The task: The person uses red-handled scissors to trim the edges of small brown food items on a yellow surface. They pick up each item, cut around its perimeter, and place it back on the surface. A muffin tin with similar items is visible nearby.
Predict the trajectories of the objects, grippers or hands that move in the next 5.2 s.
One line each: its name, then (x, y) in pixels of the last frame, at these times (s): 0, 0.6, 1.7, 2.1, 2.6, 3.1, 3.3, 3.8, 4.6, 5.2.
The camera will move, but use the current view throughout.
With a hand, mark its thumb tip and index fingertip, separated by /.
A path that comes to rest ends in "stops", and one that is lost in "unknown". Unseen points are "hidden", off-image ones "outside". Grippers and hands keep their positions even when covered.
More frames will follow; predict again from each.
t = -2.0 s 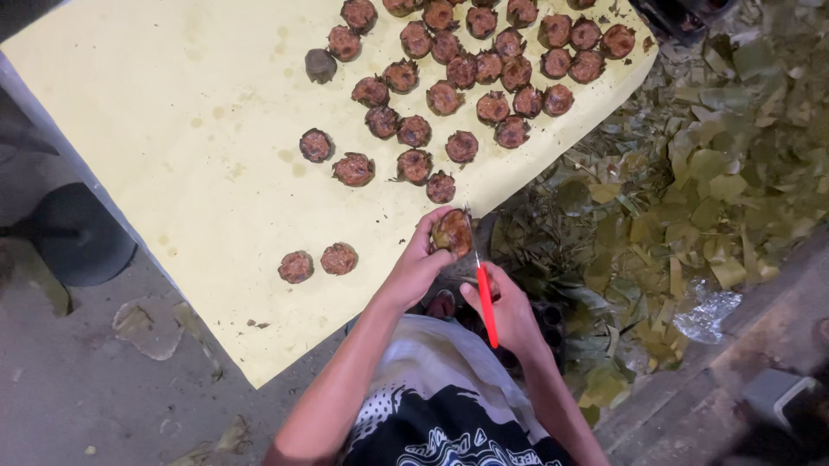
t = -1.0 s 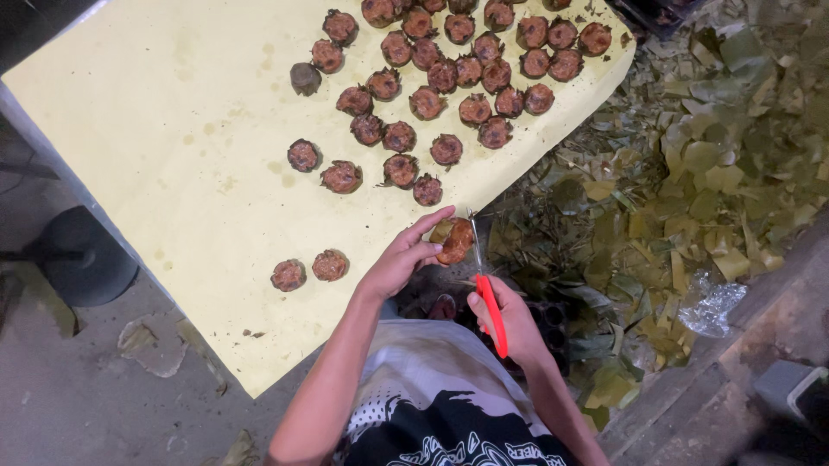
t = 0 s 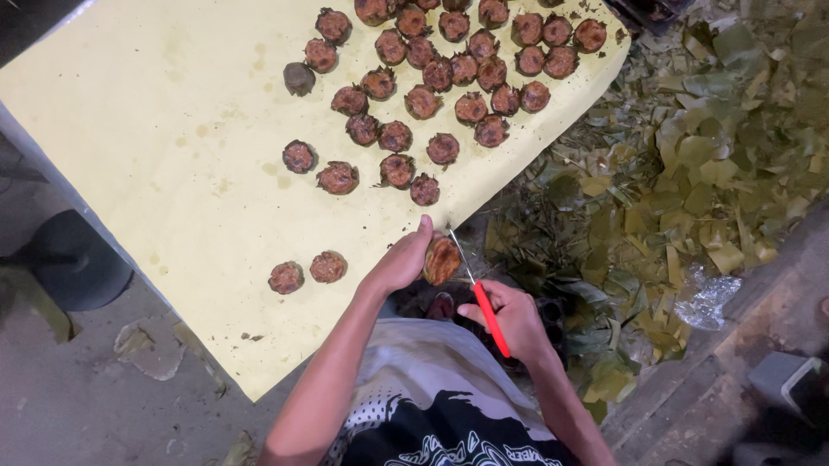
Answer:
red-handled scissors: (478, 289) (517, 304) (503, 276) (515, 280) (530, 282) (526, 279) (537, 283) (549, 266) (542, 279) (536, 286)
small round brown cake: (440, 260) (344, 236) (327, 243) stops
small round brown cake: (396, 171) (396, 171) (453, 211) (499, 231) (514, 232) (509, 231) (516, 226) (519, 247) (539, 232) (527, 230)
left hand: (425, 216)/(443, 239) (347, 235)/(342, 223) (455, 217)/(454, 204) (494, 235)/(489, 217) (508, 243)/(503, 218) (498, 241)/(499, 223) (503, 235)/(503, 205) (508, 248)/(511, 223) (517, 207)/(525, 214) (506, 206)/(520, 221)
right hand: (463, 313)/(472, 291) (502, 317)/(513, 305) (486, 291)/(500, 269) (501, 301)/(506, 286) (512, 303)/(530, 279) (512, 304)/(517, 286) (516, 300)/(532, 272) (529, 275)/(536, 247) (522, 292)/(539, 270) (520, 302)/(527, 278)

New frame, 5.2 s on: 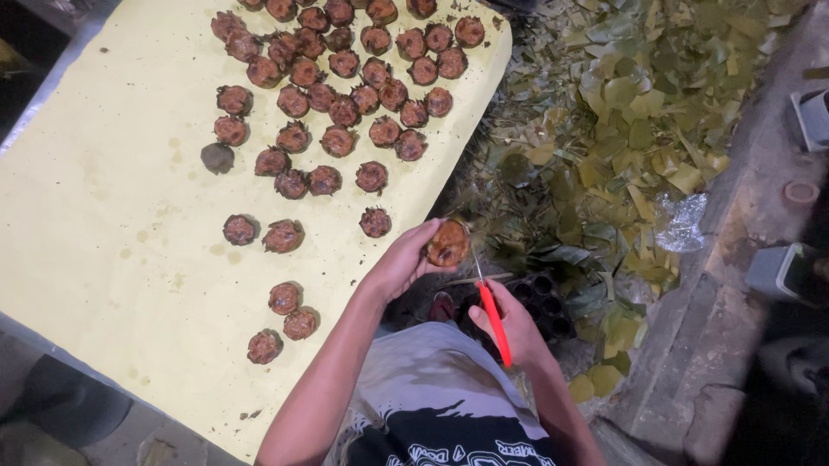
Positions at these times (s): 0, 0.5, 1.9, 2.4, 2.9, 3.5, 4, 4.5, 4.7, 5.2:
red-handled scissors: (484, 289) (473, 295) (514, 336) (527, 283) (523, 286) (505, 277) (501, 287) (509, 292) (499, 287) (507, 304)
small round brown cake: (447, 245) (435, 250) (323, 265) stops
small round brown cake: (374, 223) (374, 223) (425, 220) (486, 228) (466, 221) (463, 236) (468, 251) (457, 256) (459, 270) (380, 253)
left hand: (430, 223)/(452, 231) (434, 222)/(447, 249) (418, 219)/(417, 209) (483, 243)/(463, 192) (459, 236)/(441, 189) (438, 232)/(446, 213) (444, 225)/(467, 225) (427, 219)/(466, 243) (436, 227)/(463, 266) (388, 244)/(385, 241)
right hand: (472, 309)/(476, 283) (461, 316)/(457, 300) (498, 354)/(516, 325) (511, 299)/(517, 273) (510, 310)/(511, 275) (492, 291)/(488, 281) (490, 304)/(485, 293) (492, 312)/(504, 278) (485, 313)/(504, 274) (495, 324)/(503, 302)

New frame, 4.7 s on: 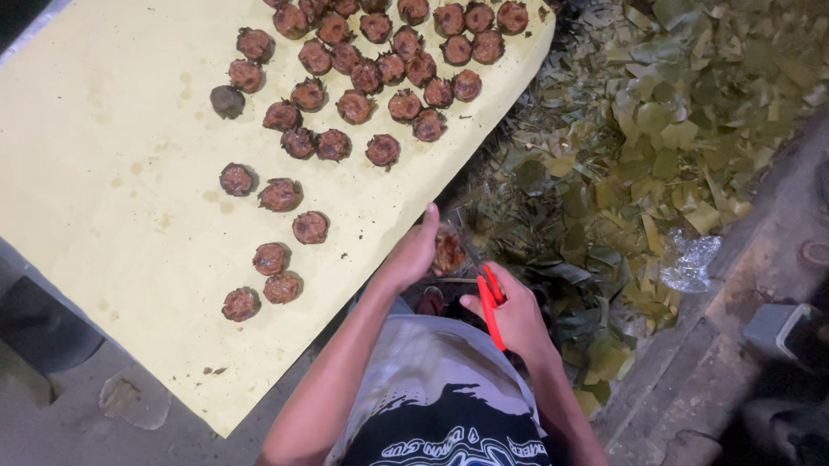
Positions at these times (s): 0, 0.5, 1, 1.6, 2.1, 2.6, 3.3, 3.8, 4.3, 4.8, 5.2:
red-handled scissors: (483, 278) (488, 298) (522, 315) (499, 273) (500, 284) (491, 289) (492, 298) (507, 288) (542, 328) (533, 310) (475, 293)
small round brown cake: (446, 251) (371, 227) (340, 231) stops
small round brown cake: (382, 150) (382, 150) (404, 150) (476, 216) (465, 245) (449, 255) (469, 223) (398, 245) (231, 251) stops
small round brown cake: (333, 145) (333, 145) (333, 145) (333, 145) (333, 145) (333, 145) (333, 145) (333, 145) (333, 145) (357, 161) (412, 193)
left hand: (431, 207)/(451, 252) (381, 221)/(378, 218) (413, 170)/(393, 164) (450, 222)/(479, 201) (442, 223)/(463, 231) (442, 214)/(445, 262) (460, 254)/(453, 199) (391, 252)/(399, 225) (280, 207)/(272, 194) (362, 174)/(368, 157) (412, 195)/(406, 183)
right hand: (465, 301)/(490, 266) (473, 315)/(485, 296) (505, 330)/(520, 312) (486, 287)/(486, 277) (484, 311)/(490, 285) (480, 315)/(481, 293) (480, 319)/(481, 295) (497, 295)/(489, 288) (538, 321)/(526, 321) (520, 312)/(516, 310) (457, 307)/(472, 281)

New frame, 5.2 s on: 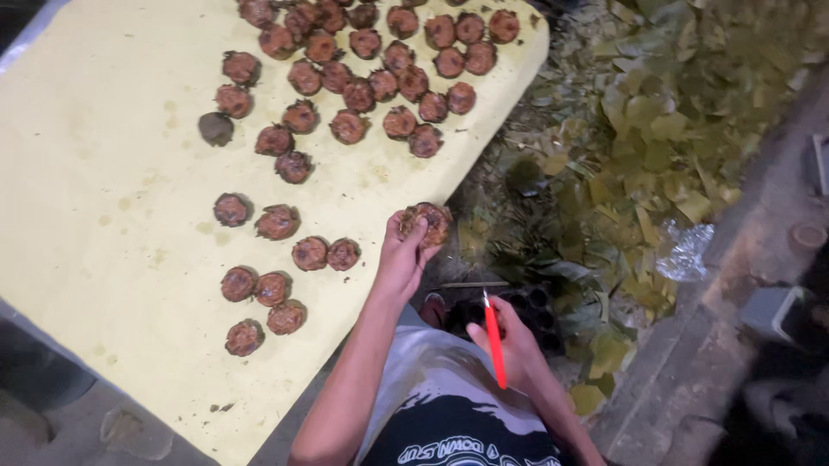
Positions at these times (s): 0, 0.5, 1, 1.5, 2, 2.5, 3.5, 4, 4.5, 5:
red-handled scissors: (490, 315) (495, 303) (505, 312) (515, 311) (509, 312) (495, 317) (484, 313) (524, 317) stops
small round brown cake: (426, 224) (474, 256) (478, 266) (473, 262) (464, 284) (385, 300) (253, 255) stops
small round brown cake: (293, 167) (293, 167) (293, 167) (293, 167) (293, 167) (293, 167) (366, 193) (513, 250) (542, 275) (525, 271)
left hand: (424, 221)/(415, 208) (480, 276)/(449, 231) (466, 271)/(467, 234) (443, 239)/(471, 233) (447, 238)/(462, 284) (382, 263)/(402, 279) (366, 196)/(365, 176) (472, 263)/(493, 213) (519, 293)/(499, 249) (492, 275)/(485, 230)
right hand: (473, 331)/(485, 303) (482, 319)/(479, 313) (495, 331)/(490, 311) (497, 332)/(512, 297) (494, 337)/(511, 297) (480, 341)/(489, 311) (468, 333)/(490, 306) (502, 337)/(512, 303) (506, 331)/(508, 307) (507, 331)/(507, 315)

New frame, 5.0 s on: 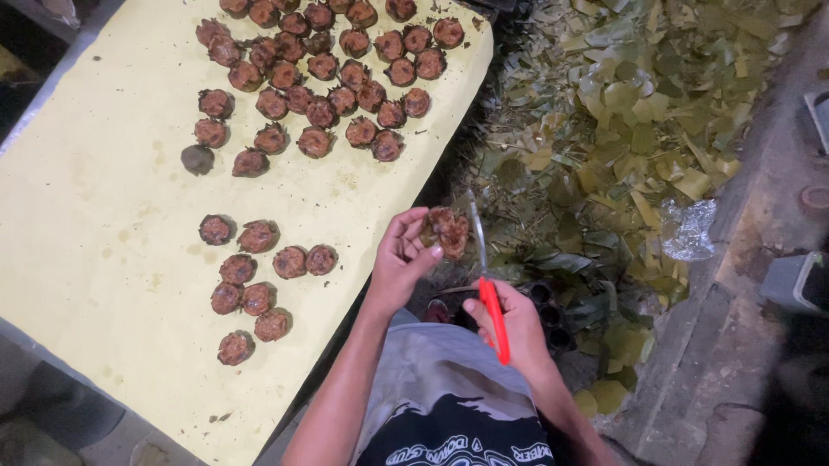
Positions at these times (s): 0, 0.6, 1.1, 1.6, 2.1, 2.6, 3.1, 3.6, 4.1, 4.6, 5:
red-handled scissors: (486, 285) (487, 288) (487, 288) (472, 292) (466, 302) (484, 323) (498, 313) (488, 297) (490, 301) (475, 294) (472, 276)
small round brown cake: (446, 233) (444, 249) (438, 262) (432, 260) (420, 271) (329, 287) (303, 280) stops
small round brown cake: (258, 236) (258, 236) (258, 236) (258, 236) (258, 236) (258, 236) (271, 226) (312, 218) (386, 203) (429, 199) (432, 213)
left hand: (438, 249)/(427, 209) (422, 230)/(442, 219) (416, 214)/(448, 244) (421, 219)/(434, 264) (411, 238)/(434, 274) (345, 280)/(340, 279) (295, 240)/(256, 216) (317, 223)/(314, 219) (375, 212)/(389, 186) (442, 232)/(409, 183) (453, 244)/(411, 191)
right hand: (469, 305)/(473, 292) (467, 307)/(477, 279) (468, 313)/(490, 268) (459, 318)/(467, 300) (458, 327)/(457, 306) (476, 342)/(474, 328) (484, 328)/(491, 317) (476, 315)/(483, 302) (477, 321)/(481, 301) (460, 317)/(463, 288) (458, 291)/(458, 279)

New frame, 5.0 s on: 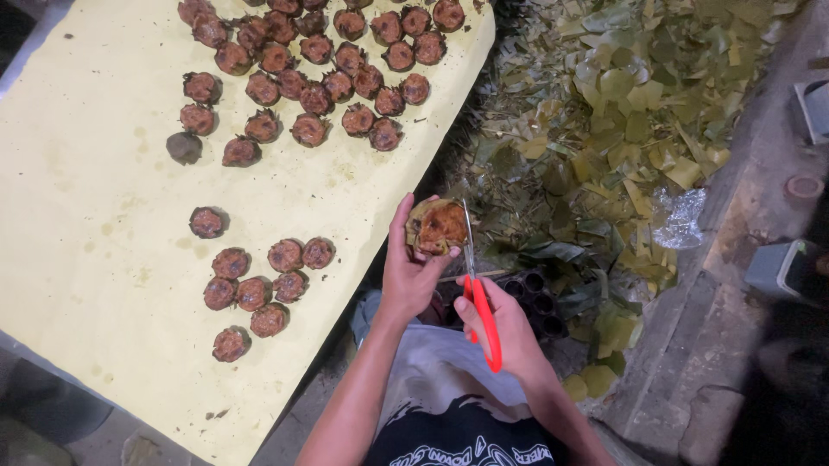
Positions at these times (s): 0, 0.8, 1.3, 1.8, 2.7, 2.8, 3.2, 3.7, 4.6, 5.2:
red-handled scissors: (473, 285) (492, 287) (493, 288) (480, 292) (476, 314) (474, 313) (479, 303) (517, 298) (679, 297) (681, 362)
small round brown cake: (438, 227) (446, 251) (438, 255) (428, 269) (392, 289) (392, 291) (367, 293) (168, 278) (184, 257) (184, 257)
small round brown cake: (310, 129) (310, 129) (310, 129) (310, 129) (310, 129) (310, 129) (310, 129) (310, 129) (351, 140) (350, 147)
left hand: (455, 253)/(411, 196) (450, 270)/(444, 218) (426, 258)/(437, 223) (405, 215)/(432, 248) (392, 226)/(413, 257) (400, 231)/(408, 258) (400, 262)/(413, 270) (197, 269)/(200, 275) (359, 154)/(338, 146) (369, 185)/(357, 136)
right hand: (459, 301)/(458, 287) (476, 310)/(480, 292) (477, 314)/(480, 282) (471, 322)/(476, 302) (467, 343)/(472, 304) (465, 342)/(469, 303) (471, 330)/(472, 307) (502, 315)/(509, 299) (732, 279)/(727, 240) (661, 280)/(661, 237)

